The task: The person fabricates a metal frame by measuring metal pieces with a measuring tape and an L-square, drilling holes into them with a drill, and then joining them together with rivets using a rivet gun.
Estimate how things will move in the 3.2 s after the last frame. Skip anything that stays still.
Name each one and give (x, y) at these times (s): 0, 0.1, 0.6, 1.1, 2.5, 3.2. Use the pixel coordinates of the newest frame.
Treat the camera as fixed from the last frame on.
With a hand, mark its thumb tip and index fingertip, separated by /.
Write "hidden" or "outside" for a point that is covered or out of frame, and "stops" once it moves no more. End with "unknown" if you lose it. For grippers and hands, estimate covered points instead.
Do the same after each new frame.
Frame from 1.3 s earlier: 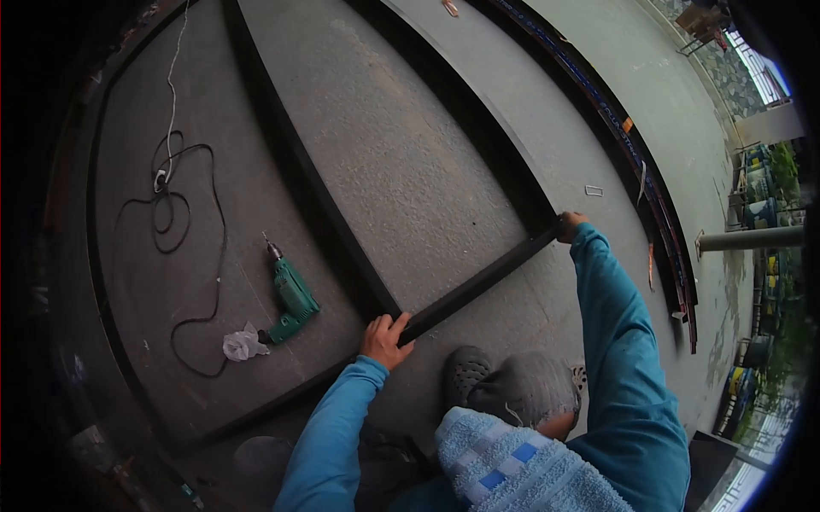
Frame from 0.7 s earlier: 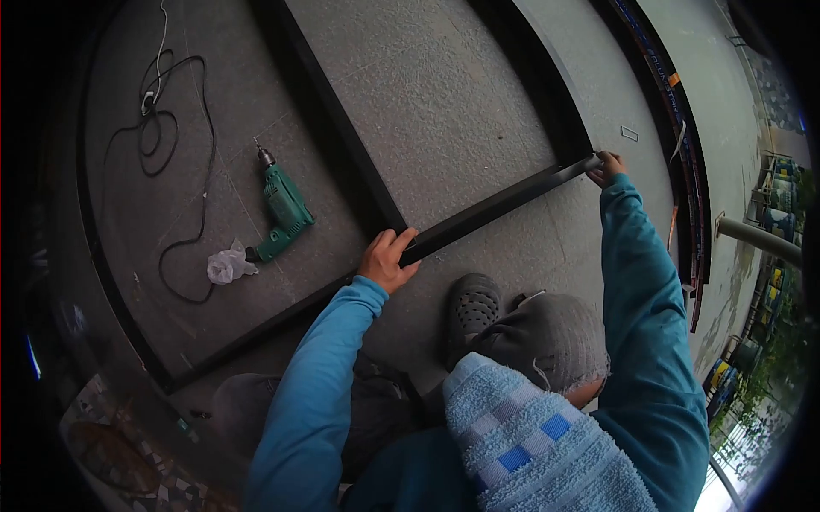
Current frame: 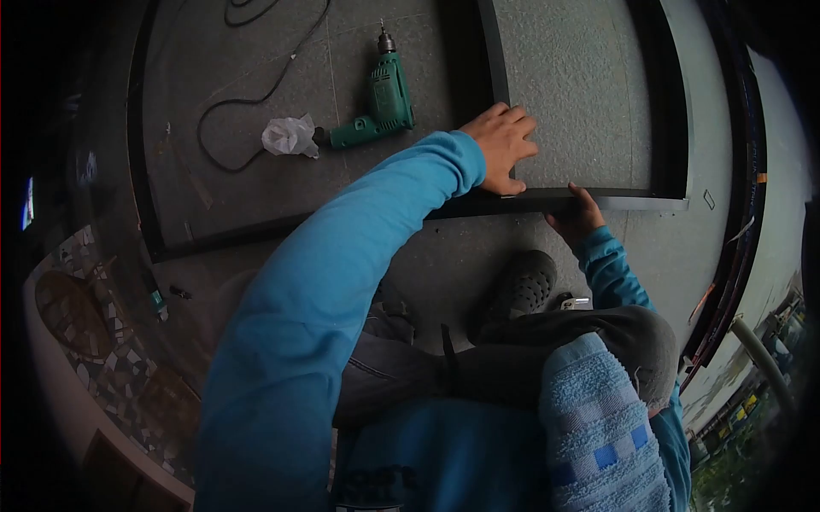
long black metal frame rail: (474, 205) (470, 207) (500, 207) (510, 201) (489, 211) (486, 199)
black metal crossbar: (484, 38) (483, 45) (486, 54) (493, 34) (496, 24) (481, 53)
left hand: (514, 184)/(530, 146) (498, 204)/(532, 154) (488, 210)/(520, 173) (493, 213)/(520, 180) (516, 162)/(522, 116) (449, 221)/(453, 187)
right hand: (571, 184)/(556, 190) (572, 185)/(558, 191) (575, 187)/(563, 191) (598, 192)/(580, 200) (671, 197)/(684, 207) (488, 138)/(512, 111)

